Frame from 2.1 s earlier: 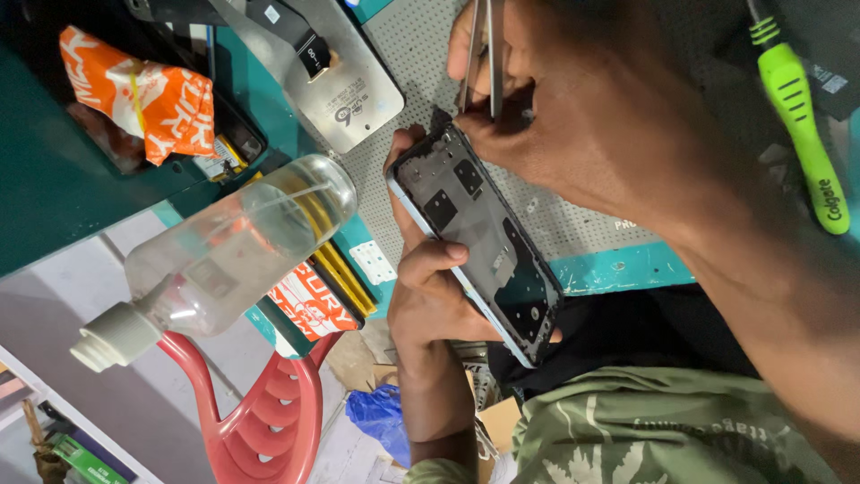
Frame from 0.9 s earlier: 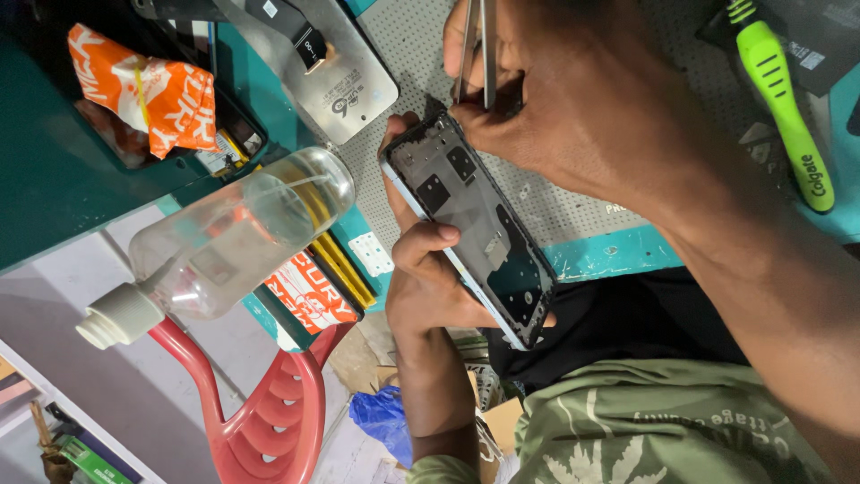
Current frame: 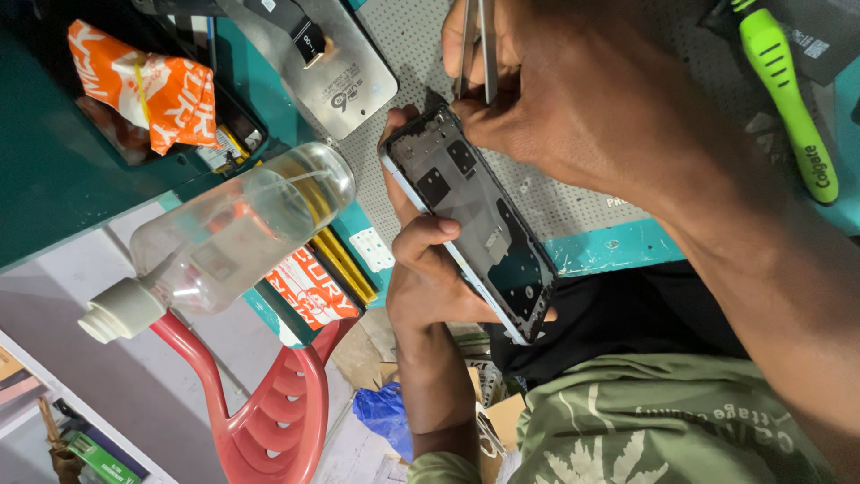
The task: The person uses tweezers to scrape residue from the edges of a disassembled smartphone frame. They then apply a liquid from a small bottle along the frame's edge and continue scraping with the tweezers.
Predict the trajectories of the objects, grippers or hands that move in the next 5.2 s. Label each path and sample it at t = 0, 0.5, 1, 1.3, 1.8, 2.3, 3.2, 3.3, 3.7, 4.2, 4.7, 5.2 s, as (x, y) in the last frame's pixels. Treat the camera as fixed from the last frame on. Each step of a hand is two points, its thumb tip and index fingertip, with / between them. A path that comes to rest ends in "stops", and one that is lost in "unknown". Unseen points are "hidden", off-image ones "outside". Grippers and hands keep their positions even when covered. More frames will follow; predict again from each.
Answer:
disassembled smartphone frame: (469, 226) (469, 224) (472, 224) (473, 221) (474, 215) (474, 212) stops
metal tweezers: (478, 24) (480, 25) (480, 24) (488, 28) (494, 28) (503, 32) (512, 26) (515, 26) (512, 25) (514, 23) (519, 26) (525, 25)
right hand: (455, 98)/(473, 66) (461, 103)/(476, 58) (469, 104)/(475, 65) (478, 112)/(481, 68) (483, 104)/(488, 66) (491, 125)/(498, 73) (492, 99)/(517, 74) (491, 102)/(518, 77) (492, 96)/(518, 71) (502, 103)/(518, 73) (491, 124)/(507, 85) (503, 123)/(513, 81)

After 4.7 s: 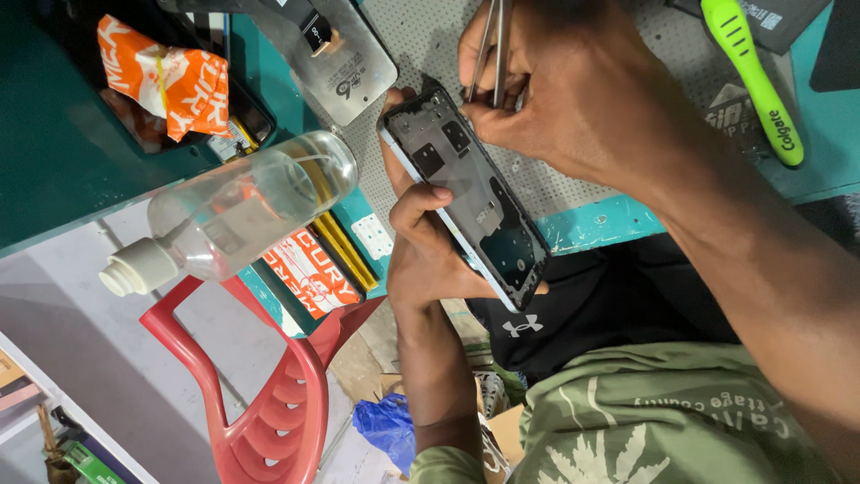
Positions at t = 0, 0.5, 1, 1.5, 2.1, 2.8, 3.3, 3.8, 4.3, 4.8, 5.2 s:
disassembled smartphone frame: (464, 199) (467, 198) (472, 199) (470, 199) (463, 201) (454, 114) (455, 125) (460, 105) (460, 102) (462, 109) (466, 105)
metal tweezers: (496, 27) (498, 22) (519, 29) (538, 54) (573, 117) outside outside outside outside outside outside
left hand: (542, 281)/(437, 187) (540, 286)/(433, 190) (543, 287)/(439, 186) (541, 286)/(435, 186) (537, 278)/(426, 191) (534, 223)/(408, 80) (544, 218)/(416, 105) (538, 199)/(419, 76) (539, 194)/(417, 79) (543, 194)/(416, 81) (543, 194)/(424, 75)
right hand: (475, 116)/(486, 77) (486, 116)/(493, 75) (501, 126)/(509, 93) (515, 167)/(530, 135) (548, 233)/(559, 201) (557, 141)/(601, 97) (498, 68)/(515, 11) (492, 59)/(515, 6) (513, 80)/(524, 27) (498, 55)/(514, 4) (507, 62)/(523, 8)

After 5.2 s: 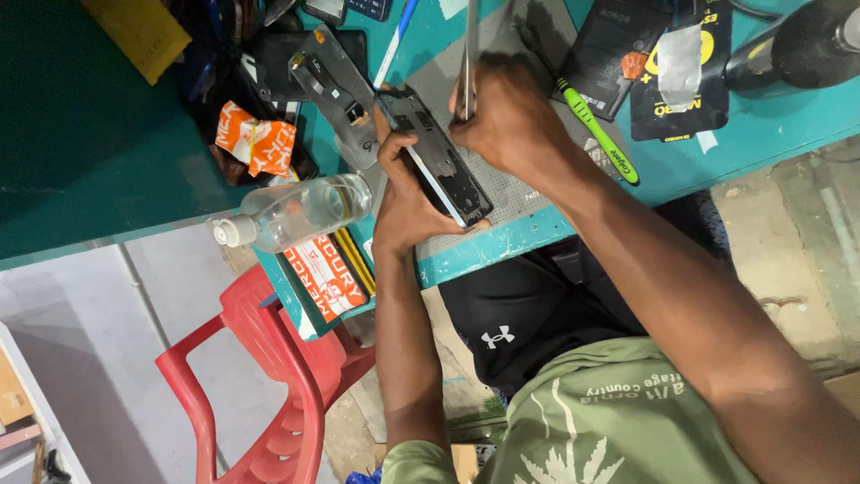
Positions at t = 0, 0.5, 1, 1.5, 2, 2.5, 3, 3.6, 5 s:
disassembled smartphone frame: (434, 156) (438, 162) (405, 176) (362, 289) (431, 262) (358, 284) (378, 277) (391, 263) (404, 272)
metal tweezers: (469, 60) (477, 62) (516, 73) (489, 81) stops
green and black Colgate toothbrush: (575, 101) (575, 101) (575, 101) (576, 66) (463, 179) (422, 242) (422, 200) (410, 298) (280, 188)
left hand: (486, 220)/(410, 136) (487, 226)/(415, 134) (455, 259)/(360, 139) (337, 370)/(316, 243) (392, 213)/(428, 148) (350, 340)/(353, 243) (395, 365)/(362, 253) (431, 359)/(365, 249) (469, 337)/(368, 262)
right hand: (454, 127)/(460, 103) (462, 138)/(465, 113) (508, 160)/(529, 112) (518, 36)/outside (477, 203)/(424, 209) (468, 248)/(422, 258) (473, 183)/(438, 206) (486, 295)/(455, 301) (478, 29)/outside

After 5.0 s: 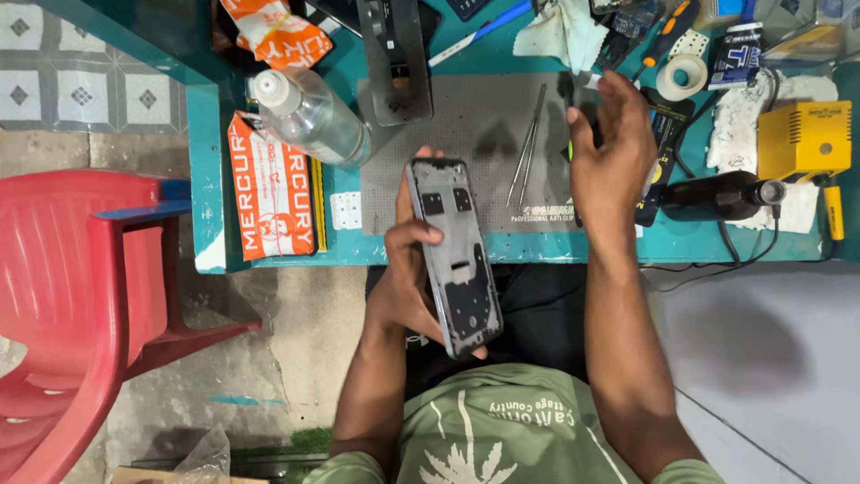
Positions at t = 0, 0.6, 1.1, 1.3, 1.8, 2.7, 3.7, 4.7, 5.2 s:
disassembled smartphone frame: (454, 257) (468, 257) (472, 264) (476, 270) (477, 273) (490, 303) (505, 322) (504, 330) (503, 337)
left hand: (477, 340)/(439, 231) (496, 345)/(451, 238) (494, 347)/(462, 260) (493, 349)/(470, 273) (491, 360)/(462, 270) (507, 391)/(461, 307) (498, 375)/(476, 347) (499, 380)/(475, 358) (506, 372)/(477, 363)
right hand: (575, 110)/(600, 79) (514, 332)/(534, 268) (512, 337)/(530, 281) (515, 345)/(533, 288) (525, 364)/(534, 301) (563, 317)/(555, 309) (554, 303)/(554, 306) (555, 315)/(553, 313) (553, 318)/(554, 317)

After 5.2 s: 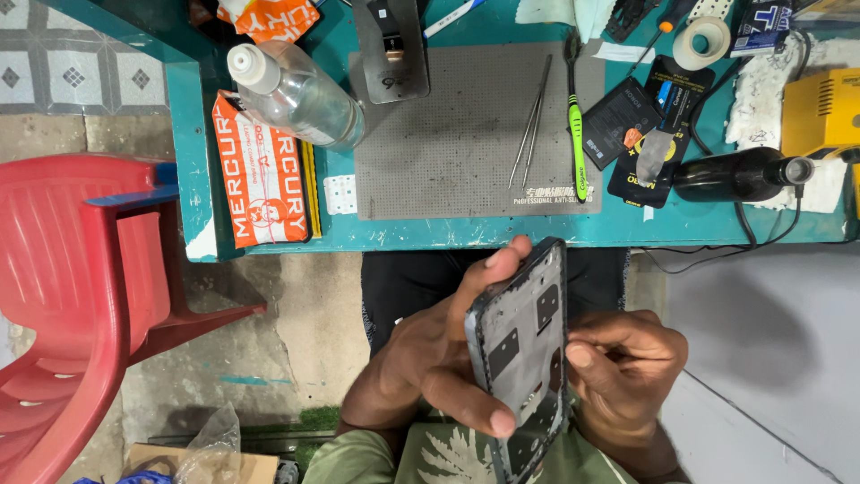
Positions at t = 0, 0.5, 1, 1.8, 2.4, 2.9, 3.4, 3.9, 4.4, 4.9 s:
disassembled smartphone frame: (520, 367) (527, 367) (529, 367) (526, 361) (516, 354) (484, 348) (455, 258) (469, 221) stops
metal tweezers: (533, 121) (533, 121) (533, 121) (533, 121) (533, 121) (533, 121) (530, 126) (550, 136) (510, 142) (568, 137)
left hand: (522, 410)/(492, 417) (539, 408)/(515, 423) (539, 414)/(519, 428) (536, 413)/(513, 415) (528, 418)/(502, 367) (503, 431)/(470, 376) (501, 334)/(445, 247) (509, 294)/(475, 205) (500, 290)/(474, 199) (501, 291)/(476, 196)
right hand: (577, 343)/(576, 338) (573, 344)/(574, 339) (574, 342)/(572, 334) (574, 339)/(567, 334) (566, 332)/(561, 329) (555, 258)/(551, 256) (522, 165)/(543, 162) (533, 197)/(551, 152) (505, 176)/(518, 165) (512, 174)/(536, 136)

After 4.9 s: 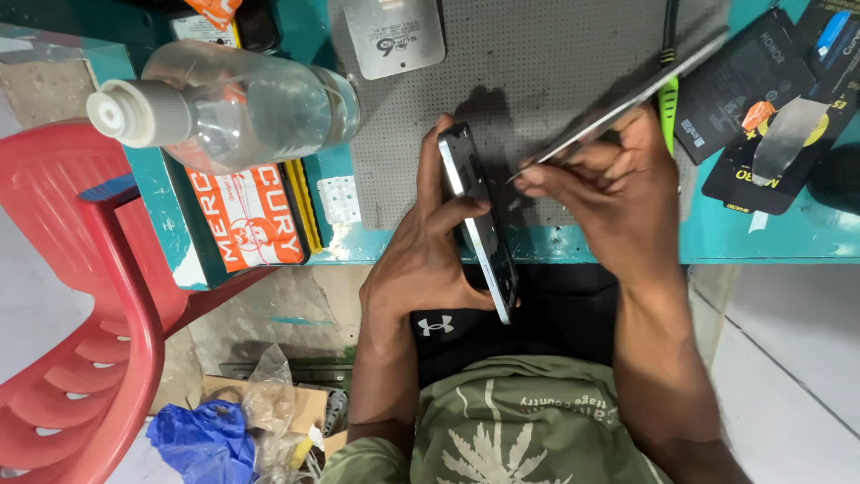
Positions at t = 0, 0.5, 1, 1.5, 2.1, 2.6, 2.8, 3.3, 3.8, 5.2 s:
disassembled smartphone frame: (478, 222) (477, 220) (472, 213) (471, 214) (471, 212) (468, 206) (469, 205) (463, 200) (474, 204) (481, 168)
metal tweezers: (621, 108) (602, 122) (558, 117) (540, 123) (532, 127) (539, 123) (540, 118) (559, 130) (647, 316) (598, 303)
left hand: (520, 299)/(484, 197) (506, 321)/(472, 194) (501, 310)/(458, 160) (495, 308)/(459, 163) (496, 306)/(456, 154) (496, 298)/(457, 145) (497, 296)/(454, 147) (497, 301)/(442, 137) (500, 303)/(457, 147) (499, 286)/(472, 104)
right hand: (535, 162)/(575, 103) (513, 142)/(524, 123) (490, 142)/(505, 120) (489, 142)/(509, 121) (478, 143)/(505, 113) (482, 149)/(506, 124) (481, 155)/(504, 130) (488, 153)/(511, 131) (556, 247)/(562, 231) (540, 279)/(553, 255)

